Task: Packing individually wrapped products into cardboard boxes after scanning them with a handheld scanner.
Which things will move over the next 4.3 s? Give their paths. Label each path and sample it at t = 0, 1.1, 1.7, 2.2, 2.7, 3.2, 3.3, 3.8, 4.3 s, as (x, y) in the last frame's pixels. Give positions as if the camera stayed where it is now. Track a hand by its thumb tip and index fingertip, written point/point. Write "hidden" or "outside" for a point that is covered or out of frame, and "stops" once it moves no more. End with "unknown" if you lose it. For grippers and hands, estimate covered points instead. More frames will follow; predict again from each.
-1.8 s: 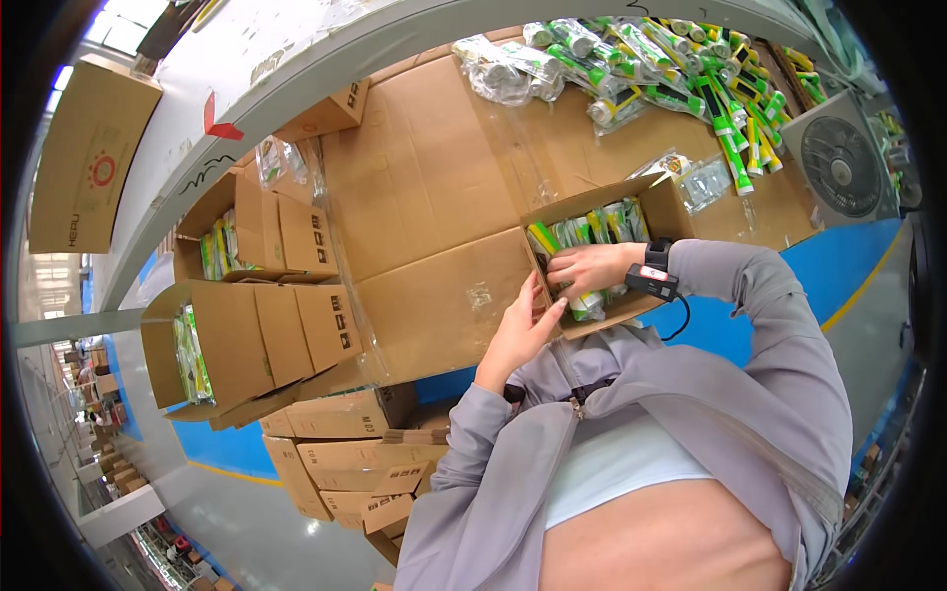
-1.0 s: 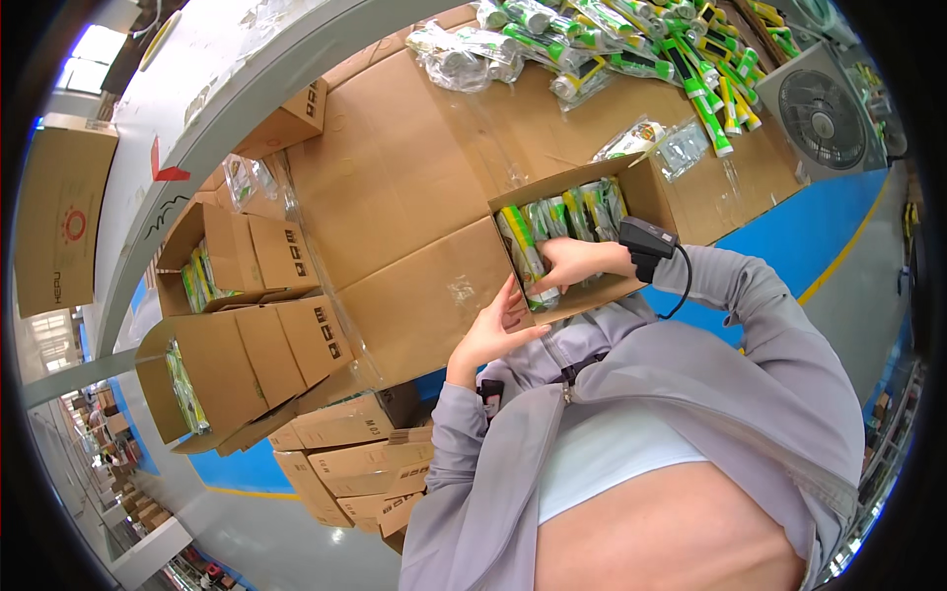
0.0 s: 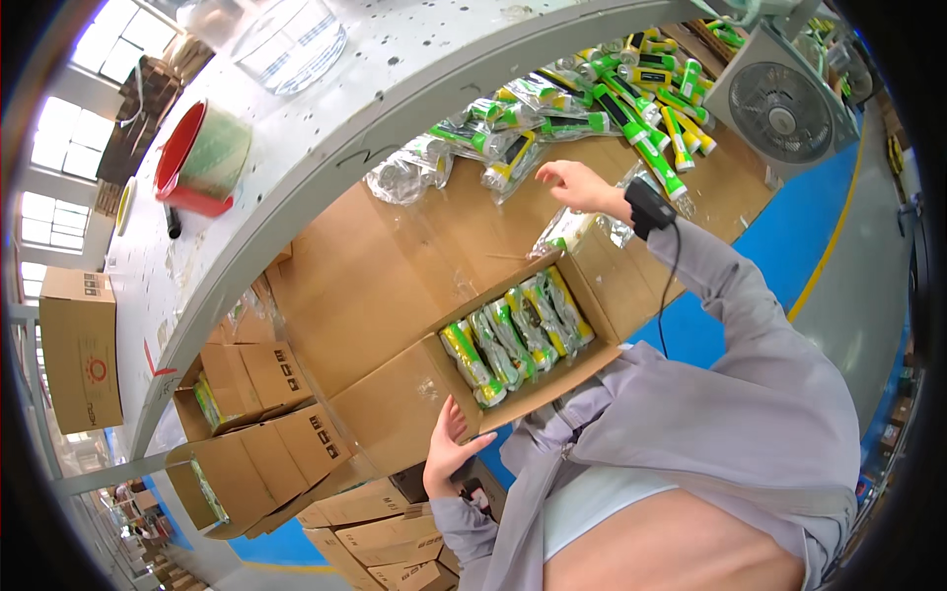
wrapped yellow flashlight: (511, 160) (537, 163) (489, 331) (499, 352) (487, 341) (481, 357) (461, 353) stops
wrapped yellow flashlight: hidden hidden hidden hidden (422, 230) (422, 230) (422, 230) (490, 211) (490, 232)
left hand: (491, 441)/(453, 395) (468, 429)/(441, 411) (456, 349)/(437, 317) (465, 359)/(445, 320) (462, 356)/(442, 323) (455, 373)/(433, 341) (454, 375)/(429, 344) (467, 366)/(422, 343) (464, 366)/(425, 340)
right hand: (554, 187)/(542, 180) (538, 200)/(524, 158) (506, 341)/(509, 318) (502, 353)/(511, 326) (492, 349)/(502, 328) (485, 360)/(503, 357) (480, 304)/(485, 312) (517, 210)/(498, 198) (557, 236)/(545, 201)

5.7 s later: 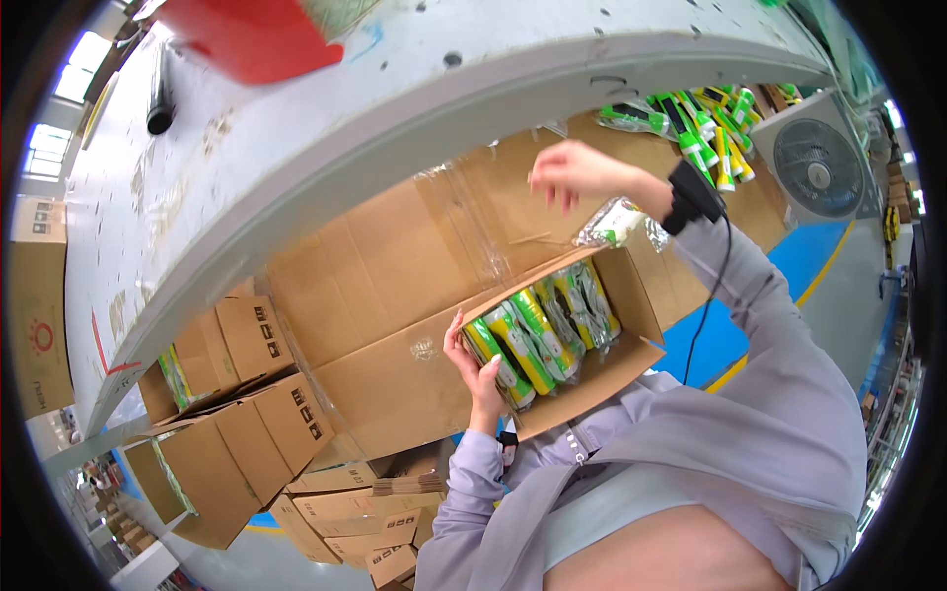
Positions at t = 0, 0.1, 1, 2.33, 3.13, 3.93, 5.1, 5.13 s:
open cardboard box: (555, 340) (559, 337) (559, 337) (556, 373) (556, 373) (556, 373) (554, 333) (556, 332)
wrapped green flashlight: hidden hidden (551, 212) (592, 347) (609, 361) (616, 370) (555, 303) (560, 308)
left hand: (499, 357)/(454, 319) (501, 356)/(454, 320) (508, 349)/(453, 321) (582, 395)/(554, 344) (604, 406)/(559, 348) (562, 374)/(576, 347) (497, 359)/(464, 331) (493, 360)/(462, 333)
right hand: (537, 177)/(540, 190) (539, 130)/(545, 120) (527, 212)/(538, 196) (588, 365)/(583, 319) (595, 381)/(583, 352) (620, 378)/(591, 353) (541, 310)/(555, 305) (545, 312)/(559, 310)

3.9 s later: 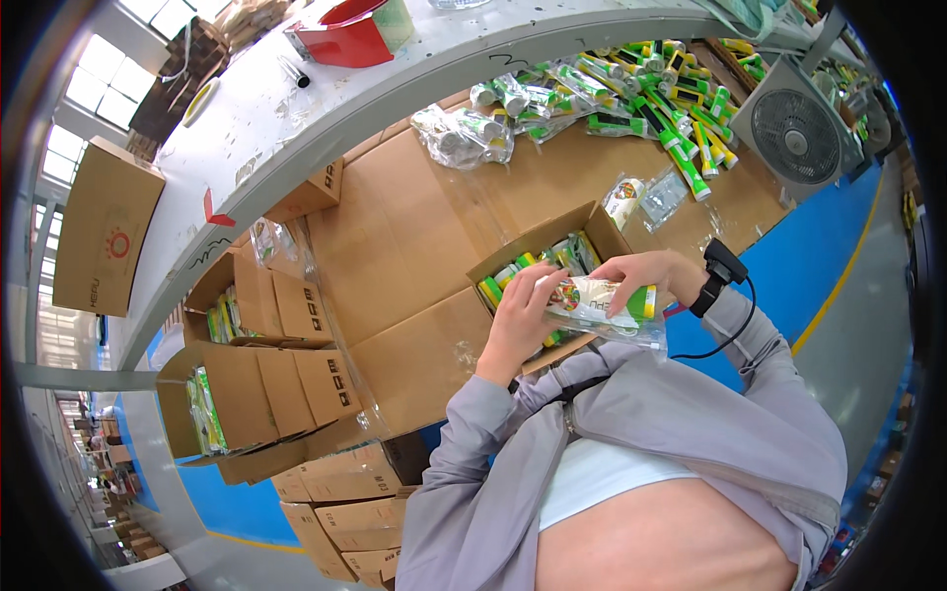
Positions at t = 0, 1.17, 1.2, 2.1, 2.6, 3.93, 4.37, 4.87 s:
open cardboard box: (550, 273) (555, 289) (556, 288) (555, 299) (555, 297) (555, 284) stops
wrapped green flashlight: (604, 300) (561, 278) stops
wrapped green flashlight: hidden (594, 190) (594, 190) (588, 179) (621, 184) (589, 267) (586, 268) (579, 264)
left hand: (560, 314)/(562, 275) (508, 318)/(481, 298) (505, 320)/(479, 300) (504, 327)/(474, 315) (503, 322)/(472, 308) (536, 312)/(531, 296) (514, 323)/(474, 298) (507, 325)/(481, 299)
right hand: (610, 310)/(586, 299) (549, 285)/(563, 285) (551, 284)/(566, 286) (583, 166)/(581, 176) (624, 179)/(614, 184) (587, 272)/(579, 269) (569, 270)/(594, 262) (569, 271)/(587, 264)

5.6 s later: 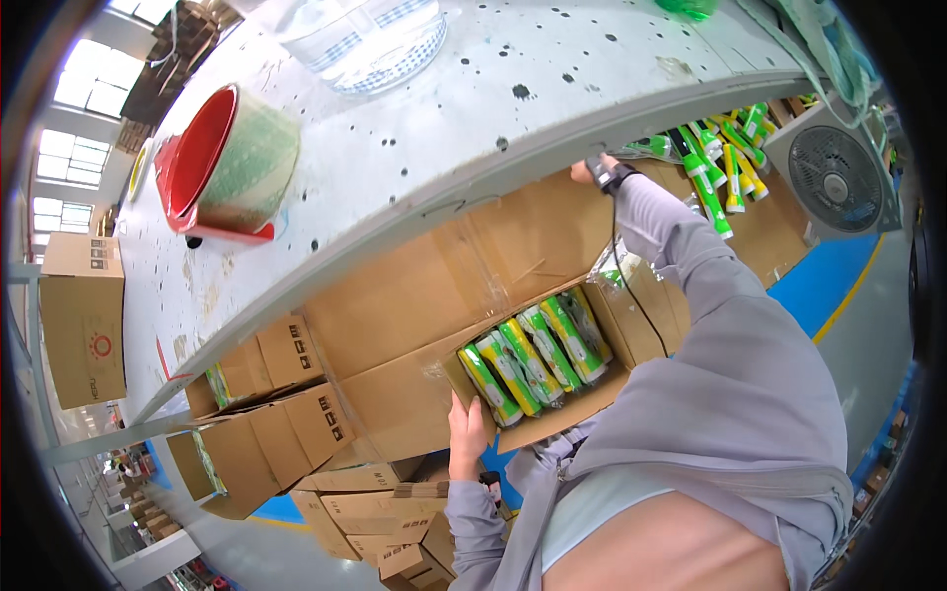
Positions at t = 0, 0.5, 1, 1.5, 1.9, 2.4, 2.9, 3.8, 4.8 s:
open cardboard box: (539, 362) (542, 360) (563, 378) (563, 378) (563, 378) (563, 378) (563, 378) (563, 378) (555, 354)
wrapped green flashlight: hidden hidden (615, 281) (543, 407) (525, 412) (505, 411) (554, 340) (596, 312) (582, 326)
left hand: (475, 399)/(468, 381) (477, 398)/(470, 378) (499, 358)/(515, 333) (546, 401)/(542, 357) (517, 396)/(497, 355) (508, 391)/(461, 359) (530, 384)/(497, 339) (569, 395)/(571, 372) (600, 368)/(580, 311)
right hand: (580, 172)/(570, 154) (573, 165)/(567, 159) (651, 269)/(631, 259) (628, 400)/(604, 384) (563, 438)/(557, 405) (526, 458)/(554, 406) (568, 385)/(581, 339) (601, 336)/(612, 322) (620, 363)/(600, 364)

